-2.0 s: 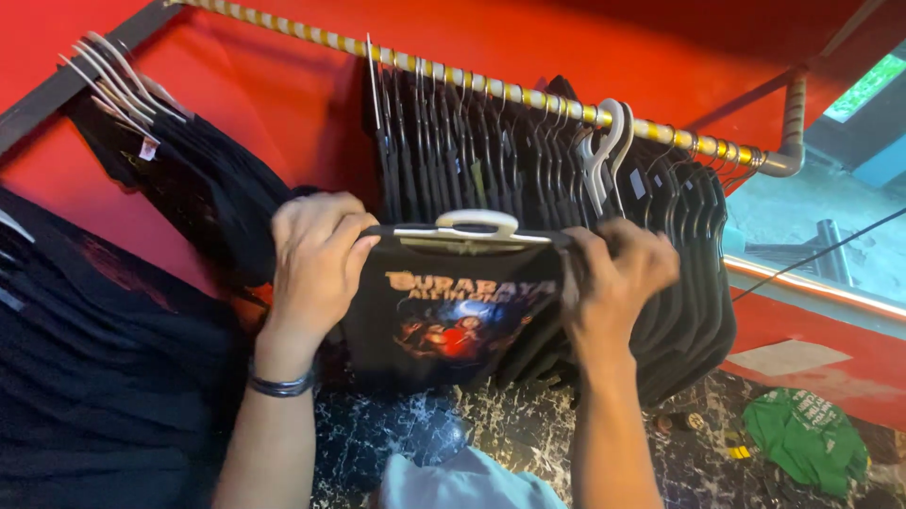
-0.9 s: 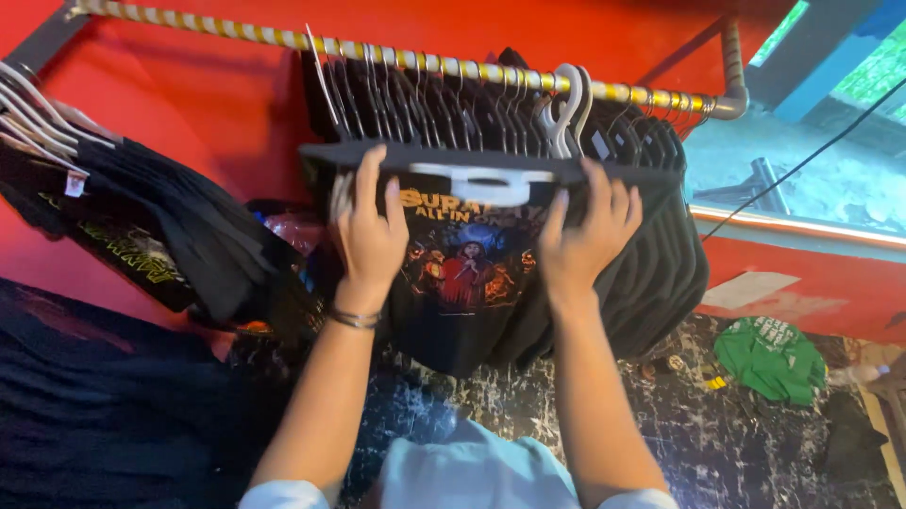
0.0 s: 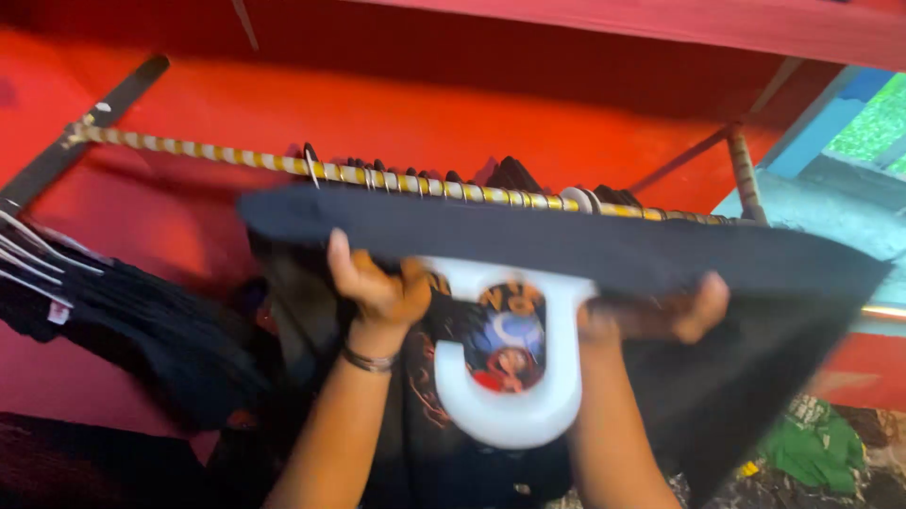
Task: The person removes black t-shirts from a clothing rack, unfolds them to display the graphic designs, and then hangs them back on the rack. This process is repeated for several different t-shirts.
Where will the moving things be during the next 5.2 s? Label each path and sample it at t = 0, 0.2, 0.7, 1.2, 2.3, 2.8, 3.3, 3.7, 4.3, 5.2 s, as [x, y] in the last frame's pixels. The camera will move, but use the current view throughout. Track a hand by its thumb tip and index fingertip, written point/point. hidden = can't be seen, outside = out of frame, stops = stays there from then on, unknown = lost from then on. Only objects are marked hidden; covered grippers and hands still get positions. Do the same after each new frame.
black Surabaya graphic t-shirt on white hanger: [503, 353] [482, 287] [476, 279] [471, 300] [476, 296] [476, 293] [482, 296] [483, 305] [478, 305] [462, 293]
left hand: [408, 265]/[342, 248] [404, 178]/[377, 139] [415, 166]/[403, 135] [416, 287]/[400, 243] [463, 337]/[455, 290] [448, 337]/[442, 293] [399, 346]/[361, 332] [388, 329]/[387, 321] [409, 322]/[408, 322] [358, 288]/[362, 288]
right hand: [577, 272]/[672, 259] [537, 177]/[581, 129] [510, 178]/[518, 154] [533, 294]/[547, 250] [482, 333]/[488, 288] [488, 339]/[489, 295] [554, 334]/[572, 315] [570, 329]/[568, 332] [564, 332]/[565, 336] [605, 307]/[607, 315]

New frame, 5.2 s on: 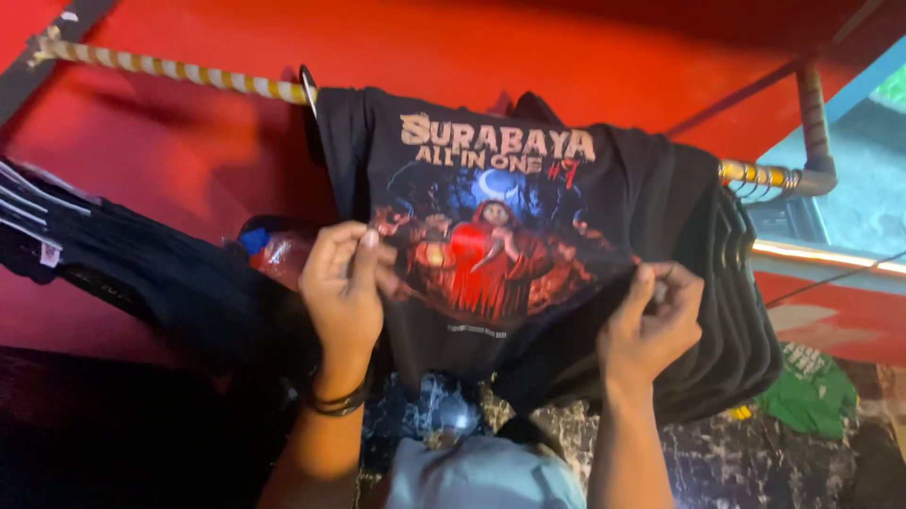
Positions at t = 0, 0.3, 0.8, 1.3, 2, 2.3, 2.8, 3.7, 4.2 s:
black Surabaya graphic t-shirt on white hanger: [488, 252] [495, 219] [500, 170] [496, 172] [494, 176] [493, 185] [491, 187] [488, 191] [487, 193]
left hand: [372, 243]/[376, 243] [392, 196]/[390, 184] [427, 106]/[426, 87] [452, 127]/[446, 102] [453, 143]/[448, 100] [473, 167]/[476, 113] [477, 173]/[483, 126] stops
right hand: [649, 274]/[649, 282] [636, 229]/[636, 237] [621, 120]/[633, 117] [532, 150]/[553, 125] [537, 155]/[559, 116] [519, 206]/[512, 149] [512, 193]/[508, 153] stops

